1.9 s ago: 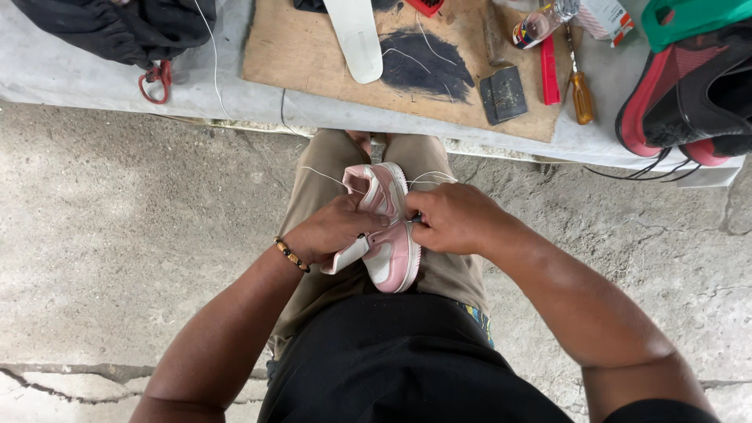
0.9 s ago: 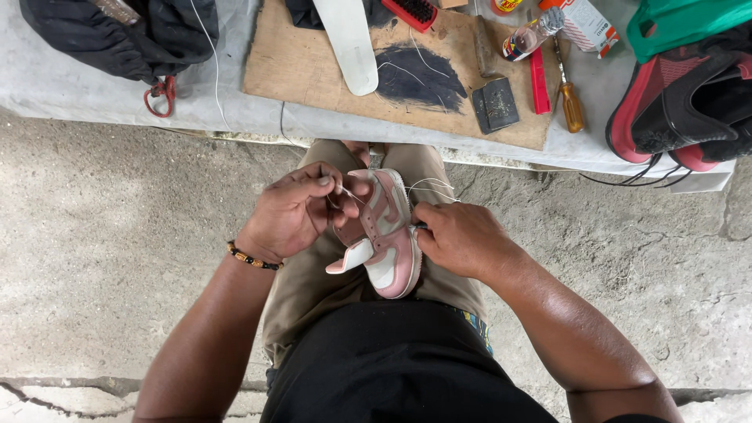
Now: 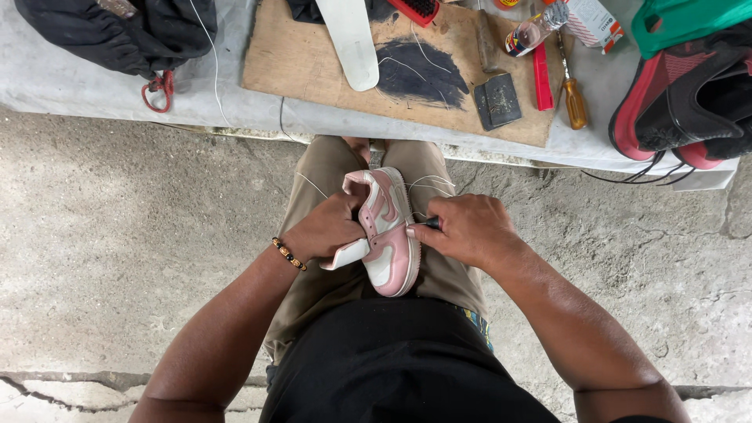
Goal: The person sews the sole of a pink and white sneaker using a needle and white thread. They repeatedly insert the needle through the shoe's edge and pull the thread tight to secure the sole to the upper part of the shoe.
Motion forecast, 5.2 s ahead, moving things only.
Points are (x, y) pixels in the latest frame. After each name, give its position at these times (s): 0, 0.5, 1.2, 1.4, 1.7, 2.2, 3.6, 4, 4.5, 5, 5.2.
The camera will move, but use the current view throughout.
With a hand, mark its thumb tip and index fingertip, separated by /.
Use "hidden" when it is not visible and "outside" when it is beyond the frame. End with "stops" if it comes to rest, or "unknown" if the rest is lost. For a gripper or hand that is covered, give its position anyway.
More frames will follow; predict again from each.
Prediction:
dark-handled stitching awl needle: (429, 223) (428, 222) (424, 214) (428, 217) (432, 219) (441, 217) (511, 186) (422, 214) (425, 224) (430, 222) (437, 218)
left hand: (377, 236)/(379, 228) (375, 223)/(380, 199) (314, 183)/(314, 171) (323, 185)/(321, 171) (339, 193)/(343, 178) (360, 224)/(364, 203) (350, 218)/(351, 203) (342, 197)/(323, 215) (355, 212)/(341, 205) (344, 190)/(327, 187) (346, 159)/(333, 167)
right hand: (412, 230)/(434, 223) (432, 228)/(421, 227) (431, 219)/(425, 207) (431, 223)/(424, 210) (432, 225)/(426, 212) (450, 225)/(433, 223) (492, 174)/(507, 135) (422, 213)/(411, 199) (414, 224)/(428, 229) (417, 222)/(426, 220) (436, 220)/(428, 211)

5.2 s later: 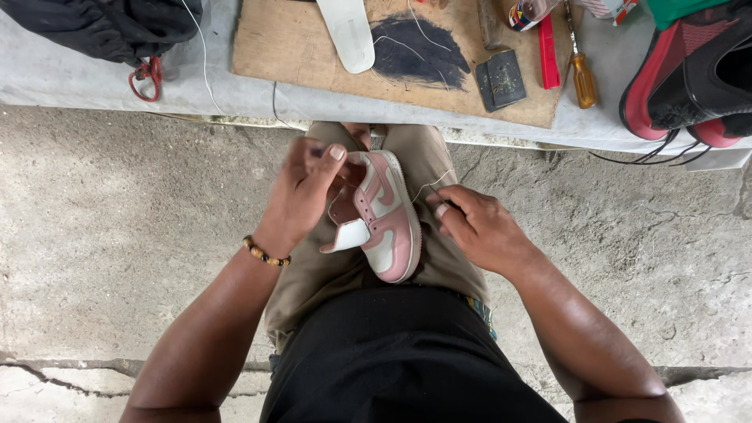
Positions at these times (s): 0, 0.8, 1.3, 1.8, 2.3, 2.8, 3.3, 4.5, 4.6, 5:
dark-handled stitching awl needle: (439, 204) (427, 221) (423, 217) (416, 212) (410, 211) (423, 212) stops
white sewing thread: (431, 183) (435, 183) (435, 183) (435, 183) (435, 183) (443, 176) (349, 191) (441, 182) stops
left hand: (343, 144)/(330, 153) (391, 207)/(385, 209) (385, 208)/(382, 210) (386, 203)/(381, 211) (382, 206)/(378, 210) (344, 176)/(337, 165) (340, 173)/(344, 189) (362, 198)/(373, 192) (373, 214)/(384, 207) (383, 228)/(390, 212)
right hand: (438, 207)/(430, 197) (430, 223)/(414, 209) (430, 219)/(412, 209) (424, 218)/(413, 215) (414, 221)/(412, 219) (423, 224)/(419, 216) (423, 220)/(422, 210) (416, 224)/(423, 215) (415, 225)/(422, 216) (421, 223)/(426, 211)

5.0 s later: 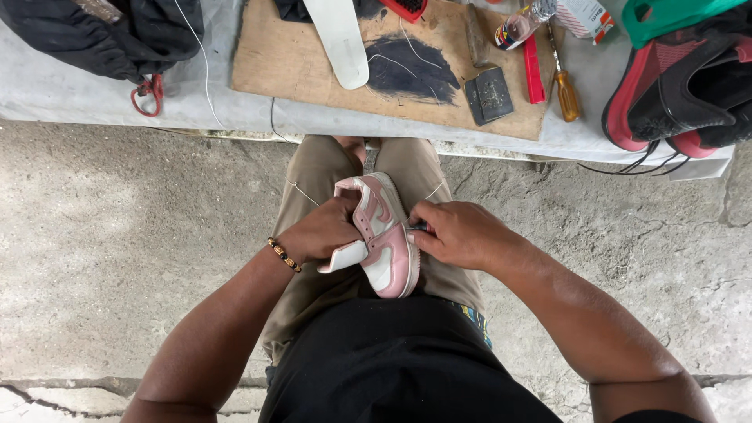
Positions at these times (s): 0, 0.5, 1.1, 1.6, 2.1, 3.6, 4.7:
dark-handled stitching awl needle: (417, 227) (442, 216) (426, 228) (425, 225) (427, 226) (427, 228) (449, 231)
white sewing thread: (434, 192) (420, 207) (421, 208) (420, 212) (422, 213) (435, 188) (425, 171)
left hand: (378, 242)/(384, 226) (368, 237)/(372, 221) (325, 207)/(330, 188) (339, 219)/(344, 201) (341, 231)/(334, 224) (346, 202)/(354, 193) (336, 190)/(323, 193)
right hand: (415, 237)/(419, 225) (410, 242)/(440, 218) (429, 234)/(420, 224) (423, 230)/(415, 215) (431, 230)/(424, 220) (424, 220)/(416, 218) (416, 240)/(426, 214)

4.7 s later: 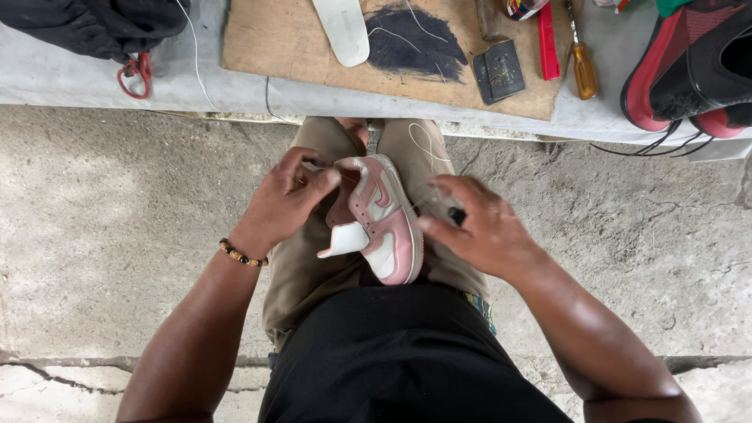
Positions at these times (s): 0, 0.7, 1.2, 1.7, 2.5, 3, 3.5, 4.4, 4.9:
dark-handled stitching awl needle: (454, 215) (441, 227) (429, 227) (427, 225) (416, 223) (416, 212) (425, 212) (423, 217) (450, 202)
white sewing thread: (428, 153) (424, 163) (424, 163) (424, 163) (424, 163) (424, 163) (432, 160) (427, 158) (426, 176)
left hand: (334, 173)/(321, 176) (391, 210)/(379, 213) (384, 209)/(372, 217) (383, 215)/(380, 221) (385, 213)/(379, 220) (376, 198)/(372, 206) (327, 202)/(321, 199) (381, 227)/(381, 216) (365, 224)/(367, 211)
right hand: (419, 225)/(430, 197) (442, 231)/(426, 204) (428, 233)/(414, 217) (431, 232)/(414, 219) (421, 229)/(419, 229) (421, 220)/(416, 219) (429, 221)/(418, 216) (416, 225)/(423, 214) (416, 229)/(448, 201)

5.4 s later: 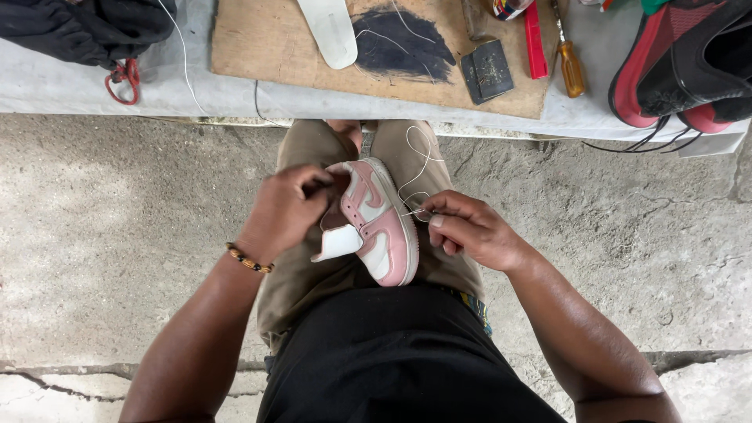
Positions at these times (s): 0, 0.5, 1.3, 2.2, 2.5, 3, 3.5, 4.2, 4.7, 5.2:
dark-handled stitching awl needle: (423, 213) (422, 212) (427, 219) (458, 175) (430, 211) (422, 220) (426, 222) (421, 228) (416, 230) (400, 229)
left hand: (336, 201)/(337, 184) (301, 183)/(305, 174) (311, 186)/(316, 176) (321, 196)/(294, 215) (330, 204)/(335, 202) (336, 203)/(315, 214) (354, 165)/(365, 184) (378, 202)/(378, 217) (385, 203)/(385, 217) (388, 200)/(382, 220)
right hand: (435, 221)/(422, 216) (427, 213)/(417, 204) (433, 219)/(423, 212) (477, 166)/(458, 159) (416, 213)/(420, 204) (410, 217)/(425, 229) (435, 226)/(421, 212) (428, 234)/(410, 220) (422, 232)/(414, 233) (407, 238)/(411, 236)

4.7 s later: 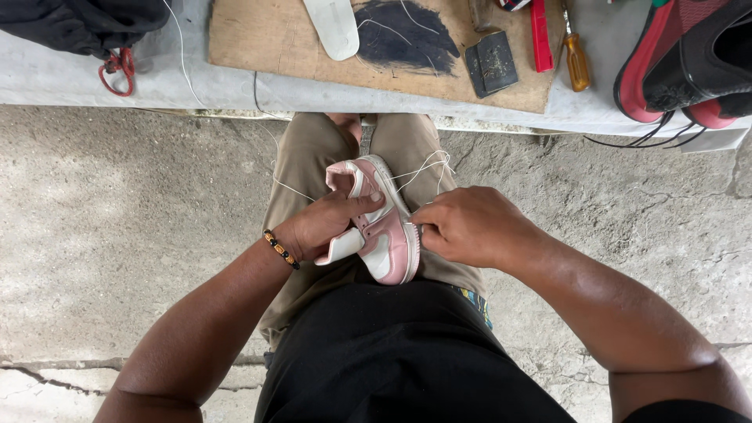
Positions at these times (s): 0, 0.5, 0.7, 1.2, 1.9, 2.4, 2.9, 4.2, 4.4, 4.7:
dark-handled stitching awl needle: (417, 224) (402, 223) (415, 208) (422, 207) (421, 215) (427, 213) (435, 210) stops
left hand: (386, 197)/(387, 211) (390, 194)/(383, 214) (377, 187)/(379, 205) (318, 215)/(316, 206) (372, 226)/(384, 213) (378, 228)/(382, 214) (372, 220)/(377, 204) (307, 180)/(311, 177) stops
right hand: (424, 226)/(415, 228) (409, 232)/(412, 230) (416, 221)/(415, 218) (430, 217)/(420, 216) (417, 221)/(420, 213) (418, 220)/(427, 212) (422, 226)/(423, 215) (437, 213)/(429, 200) stops

